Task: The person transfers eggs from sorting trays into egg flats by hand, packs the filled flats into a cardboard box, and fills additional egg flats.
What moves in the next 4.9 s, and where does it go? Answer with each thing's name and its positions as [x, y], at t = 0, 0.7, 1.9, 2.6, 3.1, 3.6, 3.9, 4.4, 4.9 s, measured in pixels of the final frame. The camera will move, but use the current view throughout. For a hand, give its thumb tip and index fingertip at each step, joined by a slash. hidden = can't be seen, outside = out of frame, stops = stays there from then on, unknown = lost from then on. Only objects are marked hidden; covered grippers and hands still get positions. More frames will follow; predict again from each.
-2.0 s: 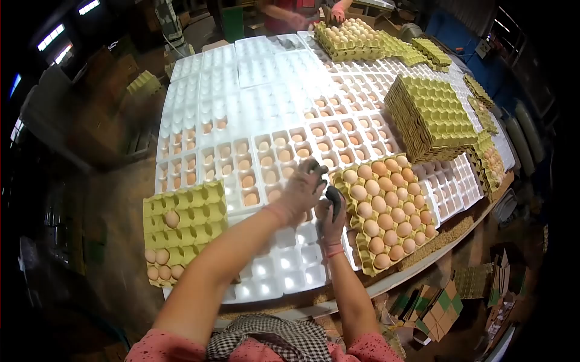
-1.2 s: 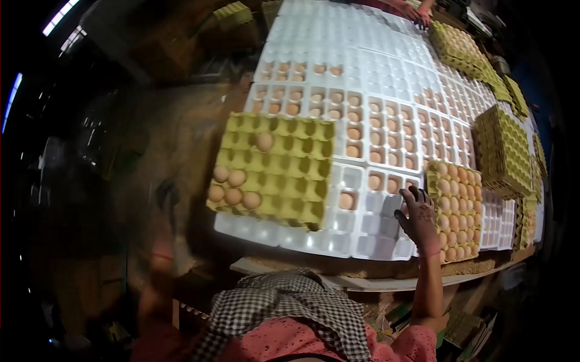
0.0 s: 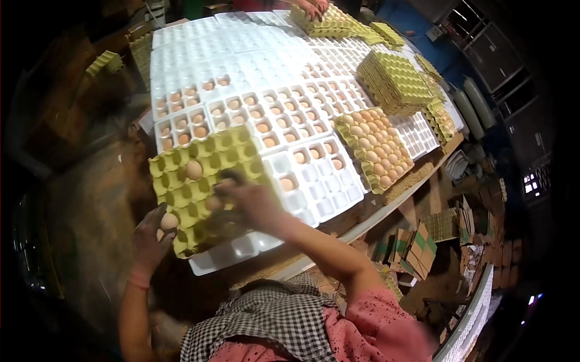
green pulp egg tray: [372, 148] [372, 148] [372, 148] [370, 150] [375, 146] [384, 141] [381, 143] [374, 147] [374, 147]
brown egg: [194, 169] [194, 169] [311, 155] [439, 105] hidden hidden hidden hidden hidden
handful of brown eggs: [217, 199] [337, 176] hidden hidden hidden hidden hidden hidden hidden
handful of eggs: hidden hidden hidden hidden hidden hidden hidden [376, 163] [365, 169]
left hand: [173, 236]/[165, 206] [333, 171]/[330, 152] [329, 168]/[346, 131] [362, 163]/[346, 160] [370, 155]/[351, 154] [381, 155]/[362, 153] [409, 181]/[397, 173] [382, 189]/[376, 173] [379, 190]/[376, 175]
right hand: [222, 216]/[218, 191] [350, 162]/[353, 152] [368, 150]/[339, 126] [435, 104]/[439, 102] [429, 109]/[427, 100] [409, 130]/[402, 122] [378, 102]/[369, 102] [394, 173]/[387, 171] [381, 163]/[381, 155]

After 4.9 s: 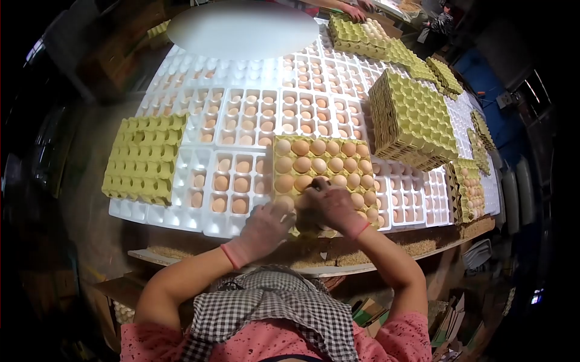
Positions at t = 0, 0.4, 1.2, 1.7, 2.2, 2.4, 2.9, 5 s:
green pulp egg tray: [145, 157] [145, 157] [145, 157] [145, 157] [145, 157] [145, 157] [145, 157] [466, 127]
handful of eggs: [284, 205] [250, 209] [186, 215] hidden hidden hidden hidden hidden
handful of eggs: hidden hidden hidden hidden [284, 146] [275, 138] [185, 163] hidden
handful of eggs: hidden hidden hidden hidden [299, 144] [308, 131] [235, 143] hidden
left hand: [287, 238]/[291, 217] [289, 212]/[293, 198] [195, 218]/[189, 194] [212, 216]/[206, 192] [283, 169]/[291, 157] [283, 167]/[279, 150] [191, 173]/[185, 149] [182, 160]/[183, 141]
right hand: [308, 206]/[314, 196] [314, 184]/[312, 170] [252, 208]/[248, 194] [278, 178]/[276, 158] [304, 152]/[305, 141] [307, 138]/[306, 124] [240, 153]/[237, 137] [482, 170]/[487, 159]

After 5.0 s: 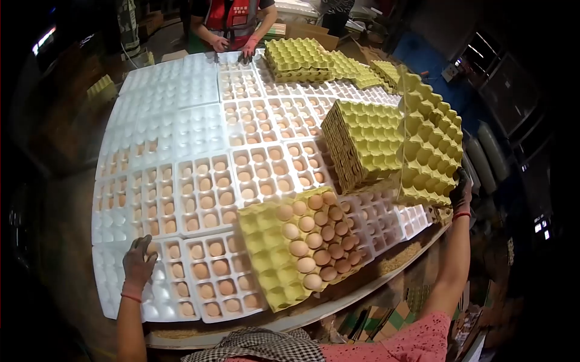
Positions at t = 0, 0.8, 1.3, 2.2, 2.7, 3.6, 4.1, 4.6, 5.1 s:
green pulp egg tray: [430, 140] [383, 142] stops
green pulp egg tray: [301, 246] [301, 246] [301, 246] [301, 246] [301, 246] [299, 245] [198, 265] [197, 260] [197, 260]
pair of eggs: hidden [289, 219] [256, 212] [116, 280] hidden hidden hidden hidden hidden
handful of eggs: hidden hidden [311, 209] [194, 249] [152, 288] hidden hidden hidden hidden
pair of pale eggs: hidden hidden hidden hidden hidden [306, 274] [306, 274] [174, 278] [193, 281]
left hand: [155, 258]/[149, 238] [287, 220]/[280, 193] [255, 208]/[251, 193] [120, 285]/[113, 268] [132, 258]/[128, 242] [269, 284]/[257, 266] [167, 302]/[150, 279] [174, 290]/[164, 275] [183, 303]/[176, 285]
right hand: [453, 177]/[456, 164] [313, 199]/[304, 185] [313, 230]/[308, 217] [200, 269]/[193, 252] [153, 297]/[148, 284] [347, 240]/[345, 233] [248, 282]/[249, 252] [210, 282]/[210, 269] [204, 266]/[196, 254]

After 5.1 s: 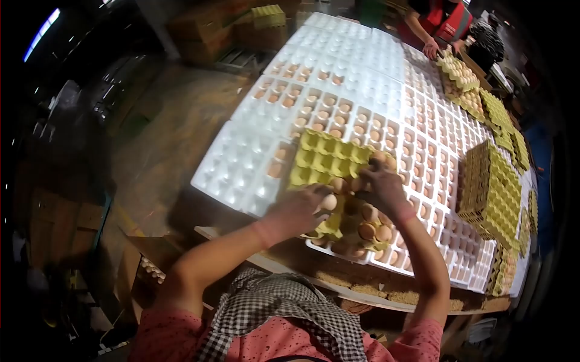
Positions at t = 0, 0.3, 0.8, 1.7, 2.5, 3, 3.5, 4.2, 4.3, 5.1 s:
pair of pale eggs: [326, 203] [238, 203] hidden hidden hidden hidden hidden hidden hidden hidden
handful of eggs: hidden hidden hidden [387, 213] [412, 183] hidden hidden hidden hidden hidden
handful of eggs: hidden hidden hidden hidden [381, 175] [233, 147] hidden hidden hidden hidden
brown egg: hidden hidden hidden hidden hidden [384, 172] [384, 172] [392, 173] [414, 165] hidden
left hand: [321, 212]/[327, 193] [237, 210]/[236, 188] [228, 189]/[232, 170] [336, 200]/[355, 180] [371, 196]/[381, 188] [239, 148]/[237, 136] [277, 149]/[286, 131] [371, 142]/[387, 125] [381, 157]/[396, 143] [376, 167]/[377, 153]
right hand: [358, 193]/[361, 179] [266, 196]/[261, 184] [245, 154]/[245, 145] [388, 223]/[390, 213] [411, 192]/[420, 176] [260, 152]/[256, 143] [306, 111]/[307, 100] [391, 189]/[390, 168] [407, 170]/[417, 156] [387, 241]/[394, 221]

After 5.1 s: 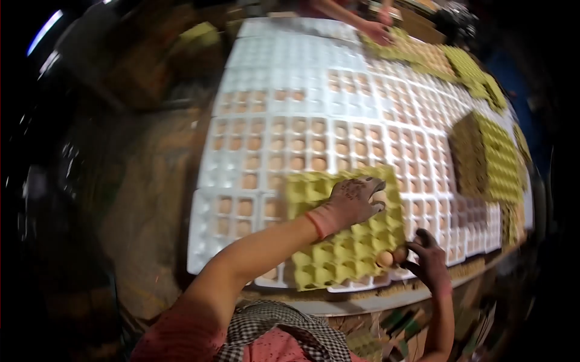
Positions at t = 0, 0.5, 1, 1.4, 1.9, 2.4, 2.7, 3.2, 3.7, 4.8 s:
green pulp egg tray: [345, 226] [345, 226] [345, 226] [345, 226] [345, 226] [371, 216] [519, 156] [508, 167] [497, 153] hidden
handful of eggs: [378, 197] [210, 176] hidden hidden hidden hidden hidden hidden hidden hidden
left hand: [379, 204]/[376, 184] [206, 169]/[201, 160] [174, 180]/[172, 167] [195, 241]/[209, 238] [192, 239]/[209, 236] [334, 254]/[316, 221] [507, 179]/[502, 144] [504, 178]/[498, 157] [489, 179]/[480, 168] outside/[195, 359]
right hand: [405, 264]/[408, 245] [234, 178]/[230, 170] [190, 215]/[188, 198] [383, 270]/[378, 253] [221, 256]/[213, 247] [425, 237]/[437, 220] [541, 190]/[545, 178] [526, 190]/[526, 181] [521, 171]/[522, 159] [195, 339]/[198, 330]

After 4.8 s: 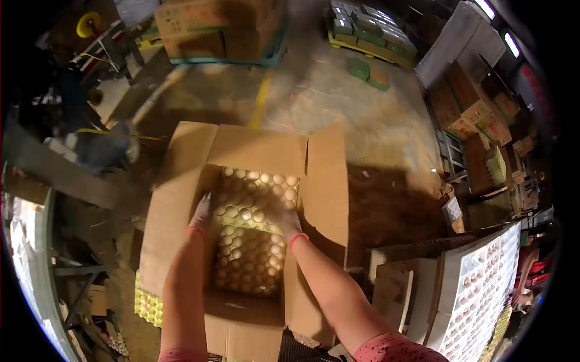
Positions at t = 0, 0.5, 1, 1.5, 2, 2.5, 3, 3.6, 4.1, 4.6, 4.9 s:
green pulp egg tray: [256, 199] [254, 207] [256, 215] [475, 307] [468, 326] stops
pair of eggs: hidden hidden hidden hidden hidden hidden hidden [491, 246] [505, 257] [516, 266] [525, 269]
left hand: [212, 192]/[215, 192] [236, 186]/[233, 182] [270, 184]/[264, 174] [492, 308]/[494, 288] [470, 331]/[482, 322] [468, 321]/[476, 314] [492, 274]/[496, 264] [496, 238]/[494, 235] [483, 292]/[489, 286] [522, 261]/[518, 262] [529, 264]/[527, 263]
right hand: [272, 206]/[278, 207] [284, 198]/[295, 193] [312, 267]/[312, 236] [471, 341]/[474, 336] [470, 352]/[484, 342] [467, 330]/[475, 321] [485, 318]/[493, 308] [462, 283]/[465, 272] [488, 302]/[495, 293] [484, 312]/[486, 305] [485, 296]/[489, 286]

